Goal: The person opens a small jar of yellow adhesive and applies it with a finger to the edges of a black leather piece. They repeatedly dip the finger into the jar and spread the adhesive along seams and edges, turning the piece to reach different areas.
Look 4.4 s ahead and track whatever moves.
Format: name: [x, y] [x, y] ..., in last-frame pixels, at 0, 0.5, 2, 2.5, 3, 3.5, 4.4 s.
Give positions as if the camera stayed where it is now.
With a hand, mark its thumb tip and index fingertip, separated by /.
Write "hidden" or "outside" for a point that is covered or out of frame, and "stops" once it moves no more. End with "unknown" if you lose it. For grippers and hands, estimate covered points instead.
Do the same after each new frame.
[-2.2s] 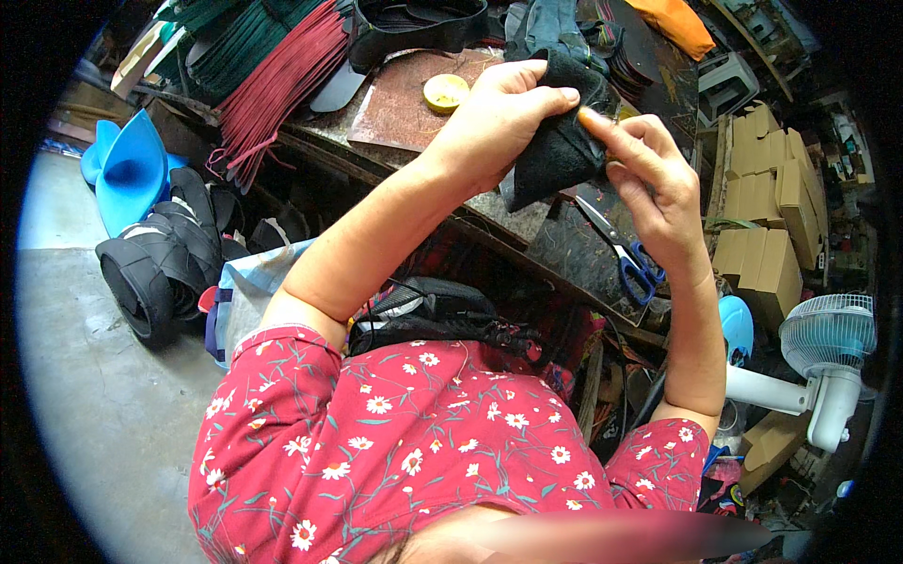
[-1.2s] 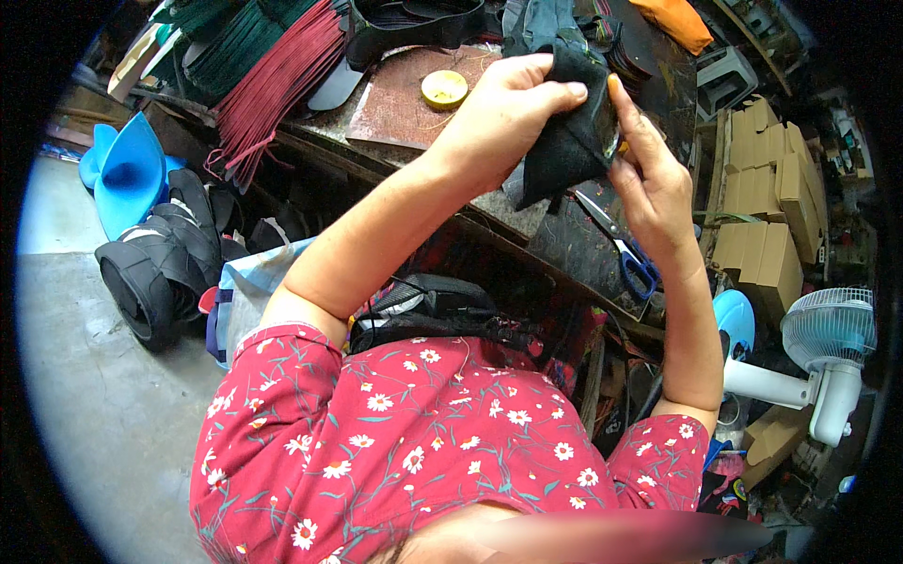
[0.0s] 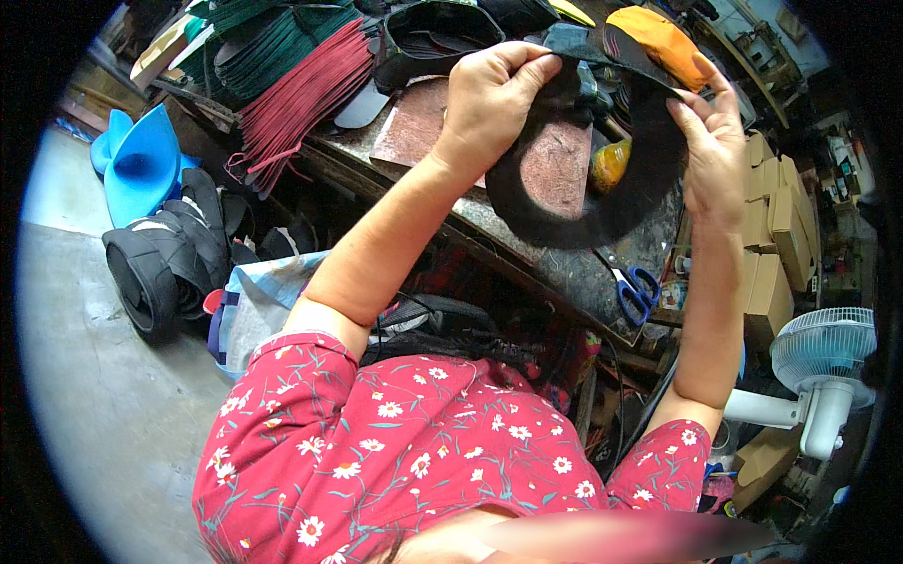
black leather shoe upper: [600, 148] [577, 135] [568, 120] [590, 140] [582, 145] [585, 157] [616, 173]
left hand: [557, 66]/[558, 62] [581, 42]/[589, 56] [567, 75]/[588, 55] [592, 93]/[611, 71] [598, 82]/[620, 76] [604, 75]/[627, 76] [659, 130]/[645, 108]
right hand: [672, 93]/[698, 55] [616, 157]/[635, 88] [673, 187]/[655, 176] [647, 167]/[645, 99] [638, 196]/[623, 156] [658, 190]/[634, 155] [663, 104]/[697, 26]

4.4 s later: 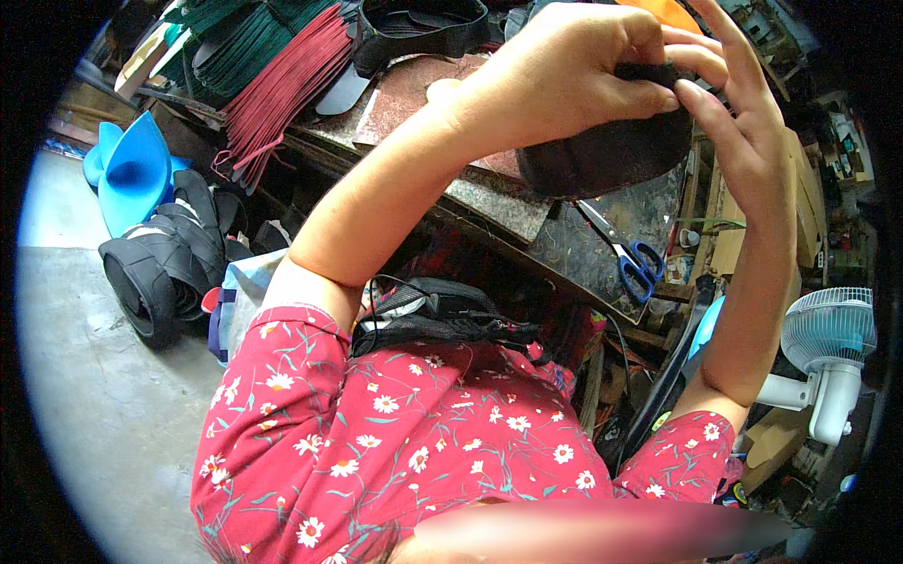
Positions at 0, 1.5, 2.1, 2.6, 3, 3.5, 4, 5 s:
black leather shoe upper: [610, 144] [573, 129] [567, 128] [562, 129] [565, 135] [559, 124] [589, 89] [573, 131]
left hand: [655, 95]/[638, 72] [595, 53]/[600, 47] [588, 48]/[598, 46] [589, 45]/[598, 45] [591, 59]/[599, 60] [589, 56]/[591, 44] [597, 88]/[607, 32] [598, 56]/[609, 51]
right hand: [658, 67]/outside [685, 148]/[672, 98] [622, 176]/[612, 115] [610, 192]/[590, 141] [662, 156]/[640, 134] [622, 221]/[606, 133] [658, 137]/[632, 122] [643, 134]/[634, 66]

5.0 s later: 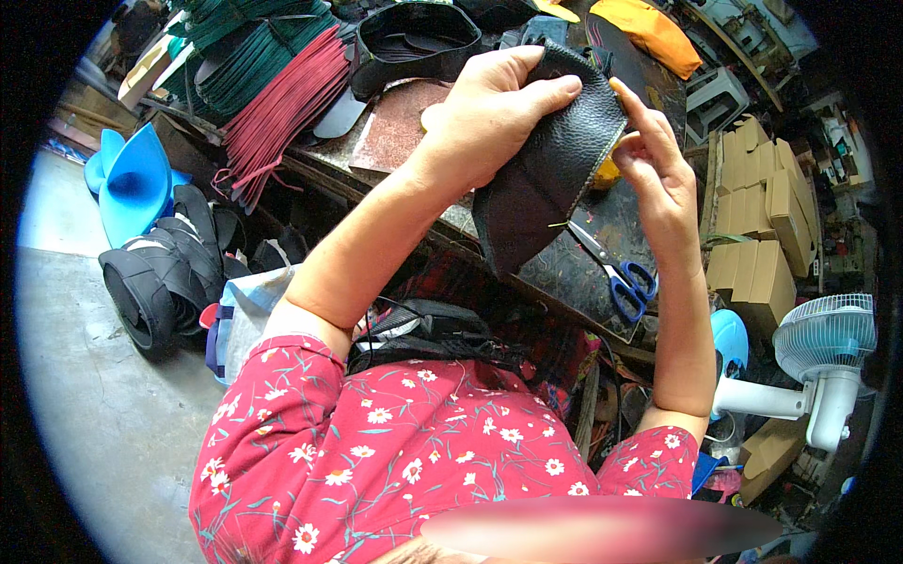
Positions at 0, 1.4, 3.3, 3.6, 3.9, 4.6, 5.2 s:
black leather shoe upper: [556, 158] [564, 218] hidden hidden hidden hidden hidden
black shoe upper with gray fleece lining: hidden [532, 54] [532, 54] [532, 54] [564, 46] [543, 186] [525, 211]
left hand: [580, 84]/[592, 78] [615, 231]/[606, 189] [491, 207]/[499, 197] [514, 215]/[519, 203] [522, 128]/[526, 111] [550, 161]/[553, 153] [529, 229]/[536, 175]
right hand: [626, 158]/[617, 91] [665, 190]/[679, 77] [633, 91]/[671, 57] [557, 68]/[578, 15] [607, 35]/outside [642, 153]/[620, 145] [631, 171]/[618, 136]

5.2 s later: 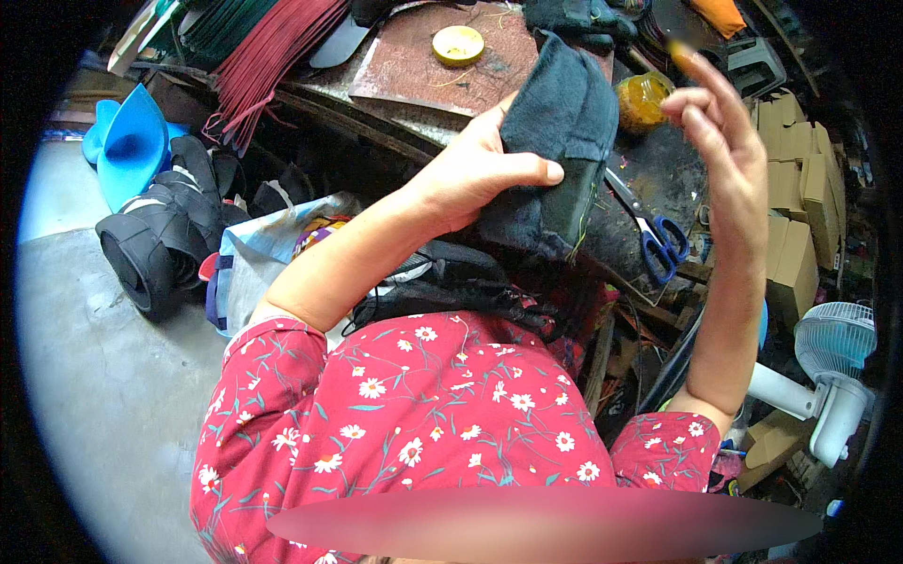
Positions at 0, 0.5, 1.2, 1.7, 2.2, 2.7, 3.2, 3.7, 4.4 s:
black shoe upper with gray fleece lining: [556, 148] [543, 152] [531, 166] [526, 165] [562, 176] [566, 173] [571, 180] [570, 180] [579, 176]
left hand: [563, 170]/[572, 108] [554, 151]/[557, 129] [542, 150]/[550, 121] [539, 141]/[548, 130] [584, 157]/[595, 133] [591, 153]/[603, 121] [600, 139]/[612, 134] [599, 113]/[617, 112] [598, 113]/[620, 104]
right hand: [687, 118]/[673, 77] outside [617, 162]/[639, 122] [608, 372]/[597, 353] [700, 228]/[706, 173] [639, 176]/[636, 110] [635, 172]/[625, 109] [623, 200]/[597, 151] [637, 199]/[640, 131]

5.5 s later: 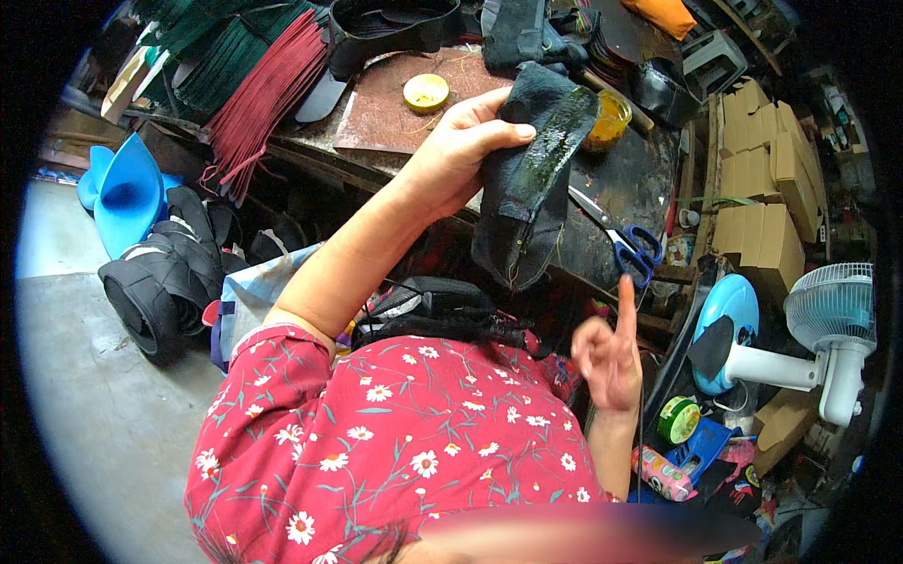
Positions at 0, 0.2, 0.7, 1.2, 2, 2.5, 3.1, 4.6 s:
black shoe upper with gray fleece lining: [533, 172] [543, 192] [541, 181] [532, 157] [536, 122] [509, 71] [530, 100] [526, 131]
left hand: [532, 132]/[554, 104] [541, 158]/[565, 125] [546, 137]/[567, 106] [555, 76]/[575, 77] [550, 40]/[566, 46] [470, 5]/[505, 1] [533, 54]/[545, 48] [537, 74]/[555, 77]
right hand: [626, 344]/[617, 278] [611, 244]/[652, 183] [590, 184]/[608, 124] [572, 185]/[561, 125] [613, 135]/[594, 87] [680, 133]/[660, 103] [664, 128]/[641, 112] [602, 142]/[598, 89]

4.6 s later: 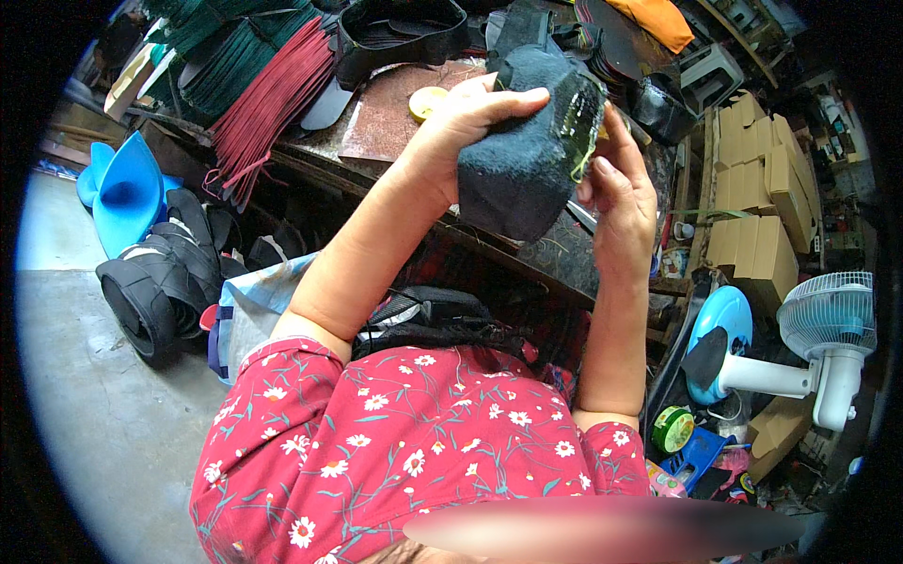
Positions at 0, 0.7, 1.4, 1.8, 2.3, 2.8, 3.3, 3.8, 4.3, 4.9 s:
black shoe upper with gray fleece lining: [531, 147] [551, 143] [512, 125] [539, 146] [545, 156] [537, 174] [541, 166] [536, 152] [539, 131] [550, 143]
left hand: [543, 92]/[559, 94] [575, 104]/[581, 110] [523, 97]/[563, 69] [554, 120]/[559, 90] [567, 116]/[574, 101] [564, 97]/[576, 106] [569, 101]/[577, 110] [546, 85]/[556, 87] [539, 77]/[550, 69] [562, 93]/[576, 86]
right hand: [602, 159]/[600, 107] [598, 153]/[607, 114] [657, 142]/[652, 118] [631, 132]/[614, 125] [641, 158]/[639, 112] [597, 172]/[600, 105] [604, 169]/[584, 117] [580, 190]/[551, 167] [636, 137]/[630, 129] [582, 210]/[564, 153]

